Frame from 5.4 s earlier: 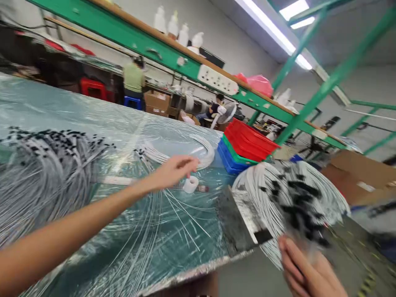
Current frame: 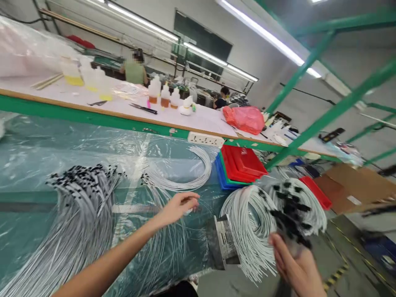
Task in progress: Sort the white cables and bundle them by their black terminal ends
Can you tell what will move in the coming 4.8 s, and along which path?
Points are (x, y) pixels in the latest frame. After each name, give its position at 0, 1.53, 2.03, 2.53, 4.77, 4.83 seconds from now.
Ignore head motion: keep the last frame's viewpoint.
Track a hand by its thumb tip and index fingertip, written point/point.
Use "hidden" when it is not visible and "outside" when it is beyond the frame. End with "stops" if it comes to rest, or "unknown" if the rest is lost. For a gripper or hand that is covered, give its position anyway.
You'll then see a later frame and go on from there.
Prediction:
large bundle of white cables with black terminals: (292, 227) (301, 251) (287, 236) (275, 224) (325, 281) (323, 281)
few white cables with black terminals: hidden (205, 205) (167, 208) hidden hidden hidden
left hand: (199, 200)/(200, 199) (157, 166)/(158, 165) (143, 173)/(140, 175) (182, 170)/(180, 170) unknown
right hand: (269, 235)/(266, 248) (282, 266)/(290, 292) unknown

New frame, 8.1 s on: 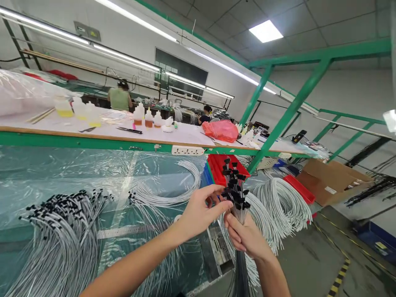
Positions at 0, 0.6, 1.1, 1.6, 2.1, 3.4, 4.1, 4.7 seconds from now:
large bundle of white cables with black terminals: (239, 216) (249, 225) (252, 229) (252, 232) (251, 231) (250, 231) (251, 229) (250, 226)
small bunch of white cables with black terminals: hidden hidden (240, 208) (238, 210) (234, 207) (234, 207) (235, 206) (223, 200)
left hand: (231, 201)/(228, 193) (235, 200)/(235, 195) (238, 208)/(239, 206) (235, 203)/(234, 205) (225, 199)/(234, 204) (243, 205)/(237, 203) (235, 196)/(226, 193) (209, 187)/(210, 190)
right hand: (228, 213)/(227, 225) (241, 219)/(238, 230) (244, 220)/(239, 231) (242, 219)/(238, 230) (240, 217)/(236, 226) (239, 216)/(234, 226) (241, 215)/(233, 224) (238, 207)/(231, 216)

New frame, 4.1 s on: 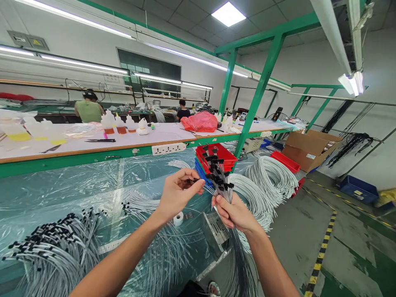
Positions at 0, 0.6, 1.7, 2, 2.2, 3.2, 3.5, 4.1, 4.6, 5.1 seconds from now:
small bunch of white cables with black terminals: (207, 188) (199, 186) (202, 189) (203, 189) (203, 189) (202, 187) (204, 191) (199, 182) (198, 186) hidden
left hand: (205, 179)/(199, 179) (184, 178)/(186, 181) (206, 176)/(202, 180) (204, 180)/(204, 183) (200, 179)/(202, 182) (188, 181)/(192, 184) (202, 187)/(204, 187) (187, 171)/(188, 175) (199, 169)/(199, 164) unknown
right hand: (216, 194)/(213, 205) (214, 189)/(212, 199) (209, 191)/(207, 199) (210, 192)/(209, 200) (211, 193)/(210, 200) (214, 192)/(212, 200) (210, 194)/(208, 202) stops

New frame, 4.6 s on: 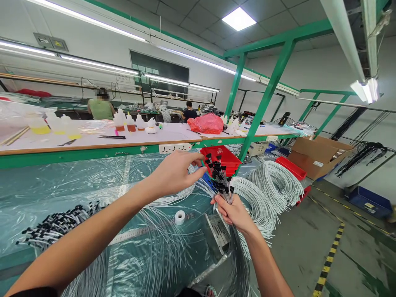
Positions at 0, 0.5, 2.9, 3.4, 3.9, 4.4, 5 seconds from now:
small bunch of white cables with black terminals: (204, 185) hidden (212, 190) (213, 191) (207, 184) (209, 189) (211, 184)

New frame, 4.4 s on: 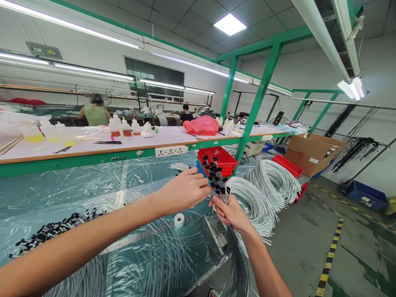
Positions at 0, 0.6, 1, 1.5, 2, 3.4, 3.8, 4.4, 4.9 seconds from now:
small bunch of white cables with black terminals: (204, 189) (205, 184) (202, 186) (192, 175) (206, 180) (211, 189) (209, 189) (204, 183) (200, 186)
left hand: (209, 194)/(204, 193) (200, 178)/(196, 179) (210, 187)/(208, 185) (215, 193)/(212, 193) (195, 168)/(195, 170) (210, 182)/(206, 189) (212, 190)/(212, 192) (196, 169)/(195, 171) (208, 170)/(200, 168)

